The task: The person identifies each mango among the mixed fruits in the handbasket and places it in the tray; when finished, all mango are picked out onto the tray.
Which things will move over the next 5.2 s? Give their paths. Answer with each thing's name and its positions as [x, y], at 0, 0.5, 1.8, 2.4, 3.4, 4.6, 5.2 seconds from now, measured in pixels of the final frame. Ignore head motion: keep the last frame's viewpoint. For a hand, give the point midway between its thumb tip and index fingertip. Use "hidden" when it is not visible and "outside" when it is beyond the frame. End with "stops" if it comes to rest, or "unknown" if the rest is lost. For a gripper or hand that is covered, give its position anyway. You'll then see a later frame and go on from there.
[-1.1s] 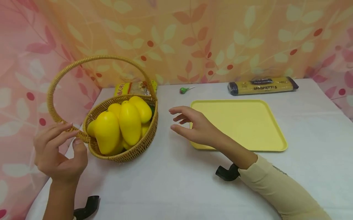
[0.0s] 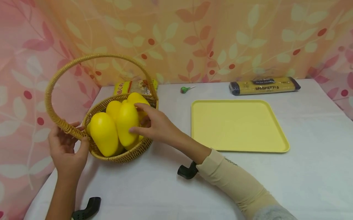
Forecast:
yellow mango: [127, 124] [127, 124] [159, 96] [183, 88] [200, 100] [200, 103] [200, 103]
yellow mango: [104, 133] [104, 133] [104, 133] [104, 133] [104, 133] [104, 133] [113, 135]
right hand: [130, 118] [126, 118] [154, 88] [178, 81] [198, 91] [171, 91] [116, 128]

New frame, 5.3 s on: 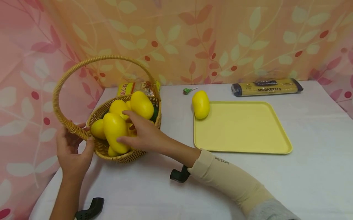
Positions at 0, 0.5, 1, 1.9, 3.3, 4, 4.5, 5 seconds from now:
yellow mango: [116, 132] [118, 131] [123, 128] [159, 113] [218, 94] [219, 102] [218, 104] [218, 105]
right hand: [118, 127] [116, 126] [122, 123] [161, 106] [221, 89] [226, 94] [221, 99] [221, 100]

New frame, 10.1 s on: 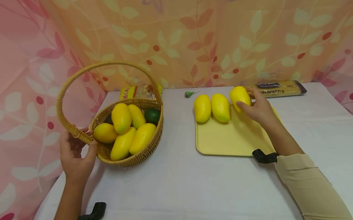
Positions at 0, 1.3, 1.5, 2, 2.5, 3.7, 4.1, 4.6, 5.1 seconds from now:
yellow mango: [241, 100] [238, 107] stops
yellow mango: [121, 118] [121, 118] [121, 118] [121, 118] [121, 118] [119, 117] [120, 115] [130, 114] [141, 117]
right hand: [242, 94] [241, 102] [241, 102] [243, 99] [201, 106] [115, 112] [119, 112] [130, 113] [142, 115]

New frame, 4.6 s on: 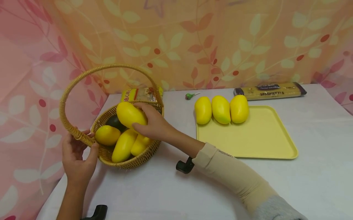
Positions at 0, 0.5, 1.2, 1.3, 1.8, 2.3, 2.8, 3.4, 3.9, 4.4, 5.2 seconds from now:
yellow mango: [131, 116] [142, 118] [179, 115] [186, 114] [218, 105] [254, 92] [261, 100] [258, 106] stops
right hand: [132, 115] [144, 117] [181, 113] [188, 113] [223, 102] [259, 88] [267, 95] [263, 102] [265, 103] [265, 103] [267, 99]

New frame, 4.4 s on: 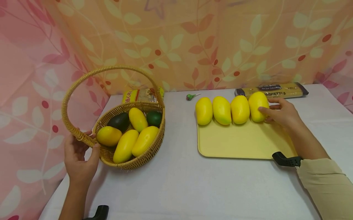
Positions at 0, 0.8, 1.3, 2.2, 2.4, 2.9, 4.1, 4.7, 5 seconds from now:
yellow mango: [138, 119] [138, 119] [138, 119] [136, 118] [134, 117] [130, 117] [125, 116] [142, 118] [151, 119]
right hand: [266, 103] [268, 99] [228, 104] [134, 117] [132, 120] [130, 116] [125, 115] [142, 114] [151, 114]

